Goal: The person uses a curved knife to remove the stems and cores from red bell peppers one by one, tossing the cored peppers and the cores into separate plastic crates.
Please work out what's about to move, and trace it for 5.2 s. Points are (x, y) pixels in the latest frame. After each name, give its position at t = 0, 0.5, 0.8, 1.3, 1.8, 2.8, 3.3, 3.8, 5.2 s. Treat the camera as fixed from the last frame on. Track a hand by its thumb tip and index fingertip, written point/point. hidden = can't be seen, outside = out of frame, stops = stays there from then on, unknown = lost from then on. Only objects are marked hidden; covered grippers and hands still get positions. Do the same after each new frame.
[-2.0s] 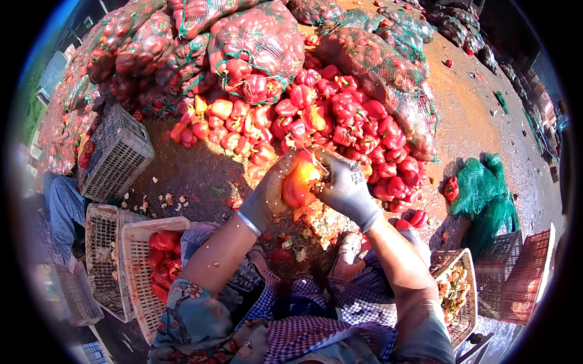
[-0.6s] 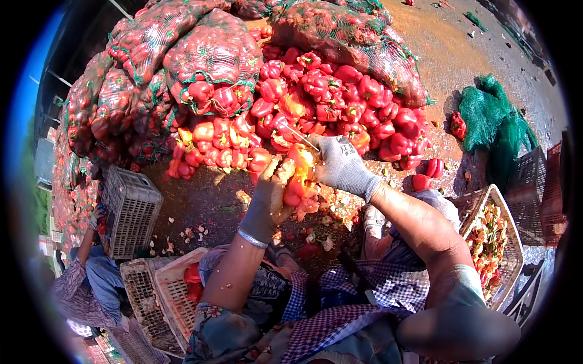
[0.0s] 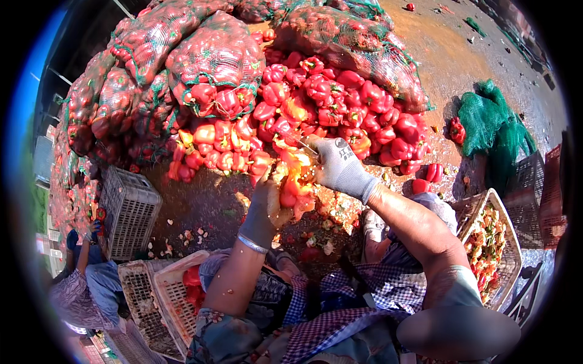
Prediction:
curved knife: (308, 147) (451, 121) (439, 129) (428, 136) (429, 131) (314, 143) (310, 157) (300, 160) (324, 124)
orange-red bell pepper: (295, 179) (236, 176) (165, 244) hidden hidden hidden hidden hidden hidden
red bell pepper: hidden hidden hidden hidden hidden (268, 164) (265, 155) (262, 154) (294, 180)
pale pepper core: (307, 169) (443, 147) hidden hidden hidden hidden hidden hidden hidden
left hand: (282, 169)/(290, 161) (207, 166)/(225, 154) (159, 236)/(154, 227) (206, 188)/(206, 172) (261, 185)/(259, 168) (273, 170)/(260, 134) (268, 159)/(251, 130) (254, 145)/(240, 131) (271, 168)/(275, 153)
right hand: (312, 165)/(309, 149) (432, 156)/(439, 135) (495, 235)/(501, 227) (421, 144)/(427, 143) (414, 140)/(418, 133) (314, 173)/(308, 154) (310, 187)/(309, 177) (303, 188)/(300, 180) (315, 168)/(309, 151)

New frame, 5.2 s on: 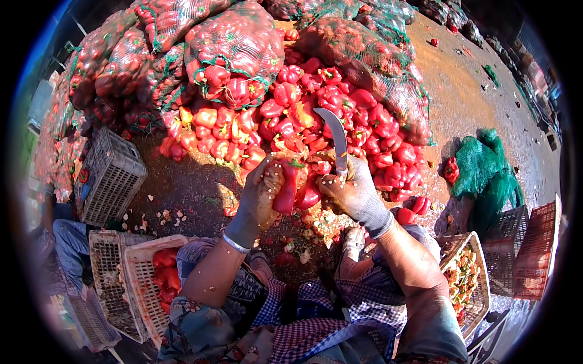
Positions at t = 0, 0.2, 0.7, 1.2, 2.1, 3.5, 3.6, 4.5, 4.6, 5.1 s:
curved knife: (339, 138) (345, 135) (307, 167) (316, 163) (311, 165) (398, 182) (385, 179) (381, 115) (357, 125) (307, 164)
red bell pepper: (296, 187) (294, 184) (294, 187) (301, 197) (305, 202) hidden hidden hidden hidden hidden
red bell pepper: hidden hidden hidden hidden hidden (413, 175) (413, 175) (341, 142) (311, 152) (266, 154)
left hand: (275, 170)/(281, 156) (268, 163)/(276, 156) (284, 177)/(285, 161) (285, 173)/(300, 170) (293, 189)/(295, 169) (236, 155)/(237, 148) (248, 163)/(247, 154) (319, 175)/(303, 136) (312, 180)/(294, 131) (282, 167)/(256, 130)
right hand: (320, 180)/(317, 161) (318, 175)/(315, 166) (313, 192)/(307, 156) (310, 196)/(308, 170) (321, 192)/(318, 173) (403, 197)/(409, 180) (396, 189)/(399, 174) (361, 149)/(362, 149) (332, 158)/(333, 151) (308, 192)/(302, 176)

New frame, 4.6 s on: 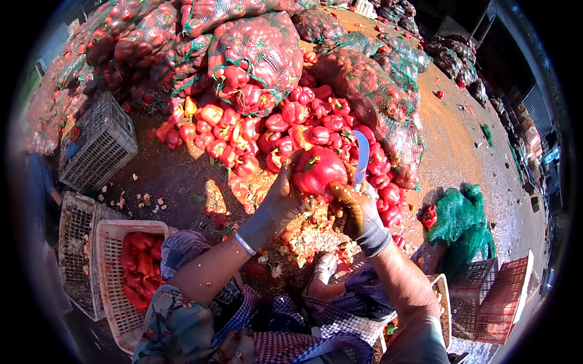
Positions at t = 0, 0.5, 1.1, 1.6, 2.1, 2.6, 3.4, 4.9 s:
curved knife: (363, 157) (307, 183) (307, 190) (317, 177) (315, 186) (343, 168) (319, 186) (371, 152)
red bell pepper: (319, 172) (278, 164) (286, 162) (281, 176) (294, 192) (294, 198) (289, 198) hidden
left hand: (314, 198)/(304, 150) (286, 180)/(270, 140) (288, 178)/(276, 156) (285, 191)/(276, 168) (297, 207)/(288, 185) (289, 207)/(283, 183) (287, 203)/(283, 182) (250, 144)/(227, 138)
right hand: (334, 182)/(335, 176) (302, 208)/(301, 192) (307, 208)/(306, 196) (303, 197)/(314, 170) (307, 204)/(318, 176) (326, 196)/(327, 175) (318, 205)/(316, 172) (352, 170)/(348, 172)

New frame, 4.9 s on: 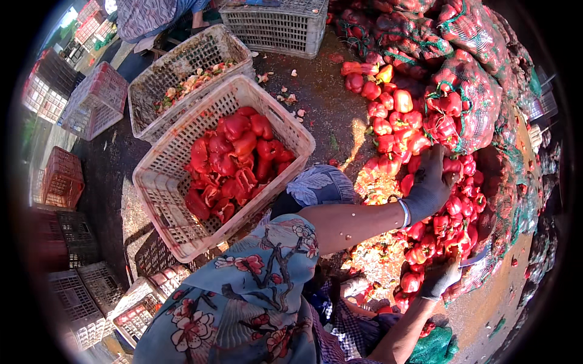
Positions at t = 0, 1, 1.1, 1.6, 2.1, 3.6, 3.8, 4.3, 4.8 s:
curved knife: (476, 258) (437, 238) (434, 237) (448, 255) (442, 252) outside outside (399, 325) (394, 329)
red bell pepper: hidden (429, 236) (424, 240) (424, 261) (416, 255) (322, 99) hidden hidden hidden
left hand: (451, 176)/(445, 155) (428, 241)/(438, 234) (422, 242)/(431, 239) (422, 264)/(433, 258) (420, 254)/(422, 254) (324, 99)/(338, 81) (271, 91)/(281, 81) (415, 174)/(420, 168) (415, 202)/(421, 198)
right hand: (457, 254)/(453, 252) (429, 257)/(455, 241) (426, 260)/(452, 245) (428, 265)/(435, 258) (420, 265)/(429, 258) outside outside (395, 323)/(397, 327) (392, 321)/(395, 327)

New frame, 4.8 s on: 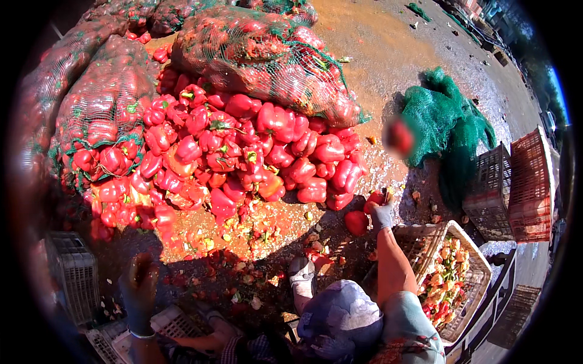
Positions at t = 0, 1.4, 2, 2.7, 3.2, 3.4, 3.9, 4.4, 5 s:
curved knife: (386, 196) (169, 272) (167, 282) (151, 284) (164, 281) (166, 279) (171, 274) (171, 256) (172, 266)
red bell pepper: (374, 203) (119, 290) (120, 269) (154, 296) (177, 323) (179, 325) (180, 325) (177, 306) (180, 304)
left hand: (152, 272)/(149, 258) (134, 295)/(103, 277) (102, 282)/(95, 256) (151, 302)/(137, 272) (176, 322)/(162, 288) (174, 324)/(165, 291) (170, 325)/(165, 296) (175, 312)/(159, 280) (156, 283)/(152, 273)
right hand: (372, 202)/(385, 191) (188, 295)/(174, 283) (192, 295)/(188, 283) (175, 313)/(159, 267) (189, 323)/(173, 297) (192, 322)/(184, 303) (192, 315)/(183, 294) (186, 295)/(177, 271) (191, 297)/(178, 280)

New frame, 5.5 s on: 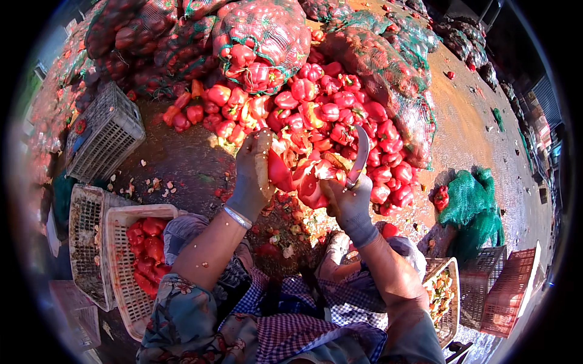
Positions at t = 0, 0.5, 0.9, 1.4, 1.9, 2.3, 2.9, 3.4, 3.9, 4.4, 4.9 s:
curved knife: (362, 153) (370, 136) (327, 154) (366, 135) (322, 72) (311, 165) (342, 162) (351, 157) (461, 255) (406, 231) hidden
red bell pepper: (299, 179) (321, 171) (312, 186) (307, 155) (275, 155) (299, 191) (312, 209) (309, 202) (140, 203) hidden hidden
left hand: (265, 132)/(266, 132) (286, 153)/(282, 140) (307, 189)/(312, 167) (314, 156)/(309, 149) (242, 123)/(273, 128) (297, 154)/(313, 165) (324, 204)/(336, 186) (313, 186)/(321, 180) (146, 182)/(147, 177) (220, 155)/(223, 142) (273, 179)/(279, 165)
right hand: (323, 179)/(326, 182) (340, 160)/(346, 150) (318, 186)/(325, 174) (350, 166)/(349, 152) (286, 129)/(291, 99) (307, 186)/(309, 158) (326, 197)/(332, 187) (345, 188)/(351, 163) (451, 267)/(458, 262) (398, 239)/(401, 240) (387, 236)/(392, 238)

